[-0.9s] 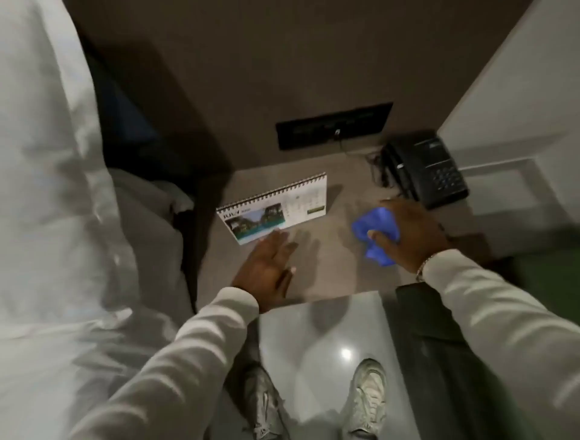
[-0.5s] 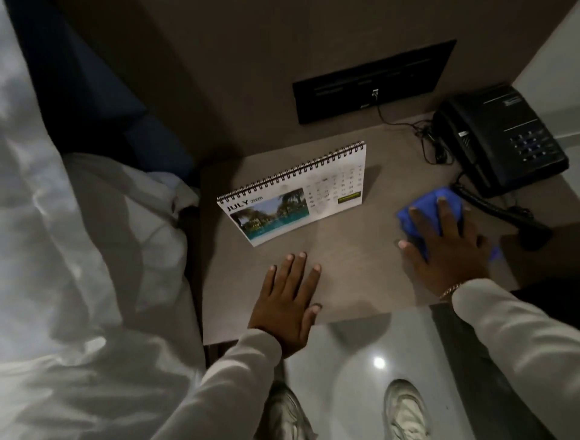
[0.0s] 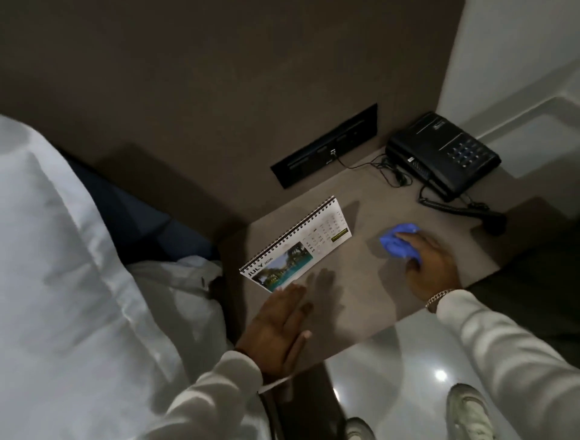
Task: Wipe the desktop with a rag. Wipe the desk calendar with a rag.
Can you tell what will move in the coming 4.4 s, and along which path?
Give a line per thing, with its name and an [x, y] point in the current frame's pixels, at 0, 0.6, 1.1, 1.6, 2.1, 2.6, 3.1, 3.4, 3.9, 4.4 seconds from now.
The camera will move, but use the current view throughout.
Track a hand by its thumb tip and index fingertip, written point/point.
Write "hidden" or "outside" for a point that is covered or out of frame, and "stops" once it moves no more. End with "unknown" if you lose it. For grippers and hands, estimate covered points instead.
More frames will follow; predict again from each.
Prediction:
blue rag: [401, 241] [337, 269] [322, 241] [328, 243] [319, 251] [297, 267] [297, 269] [291, 265] [285, 280] [284, 289]
left hand: [308, 335]/[309, 307] [289, 277]/[294, 221] [287, 281]/[295, 221] [286, 278]/[295, 222] [285, 282]/[295, 222] [284, 285]/[294, 222] [285, 284]/[294, 220] [285, 282]/[295, 222] stops
right hand: [414, 265]/[402, 236] [335, 267]/[343, 244] [312, 241]/[323, 215] [317, 240]/[333, 217] [311, 251]/[326, 227] [288, 267]/[298, 242] [289, 272]/[296, 246] [285, 270]/[289, 245] [278, 277]/[291, 256] [273, 289]/[288, 270]

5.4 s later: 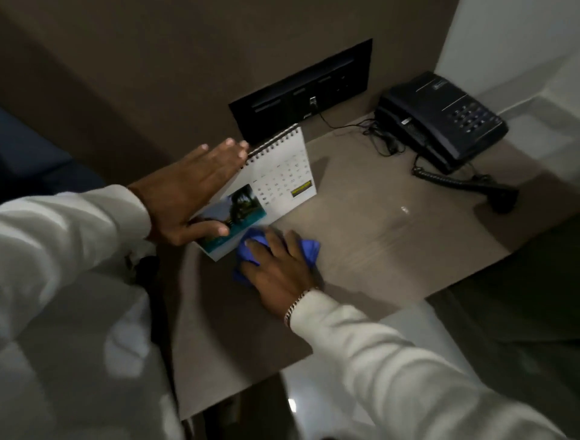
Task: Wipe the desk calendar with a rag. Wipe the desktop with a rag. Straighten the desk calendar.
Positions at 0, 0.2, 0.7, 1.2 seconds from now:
blue rag: [275, 253] [343, 220] [410, 211] [407, 221]
spiral-bound desk calendar: [253, 194] [259, 196] [246, 188] [234, 184]
left hand: [231, 227]/[243, 154] [235, 226]/[244, 157] [182, 183]/[151, 173] [136, 202]/[178, 201]
right hand: [252, 269]/[249, 261] [332, 238]/[318, 223] [370, 246]/[378, 207] [304, 149]/[322, 127]

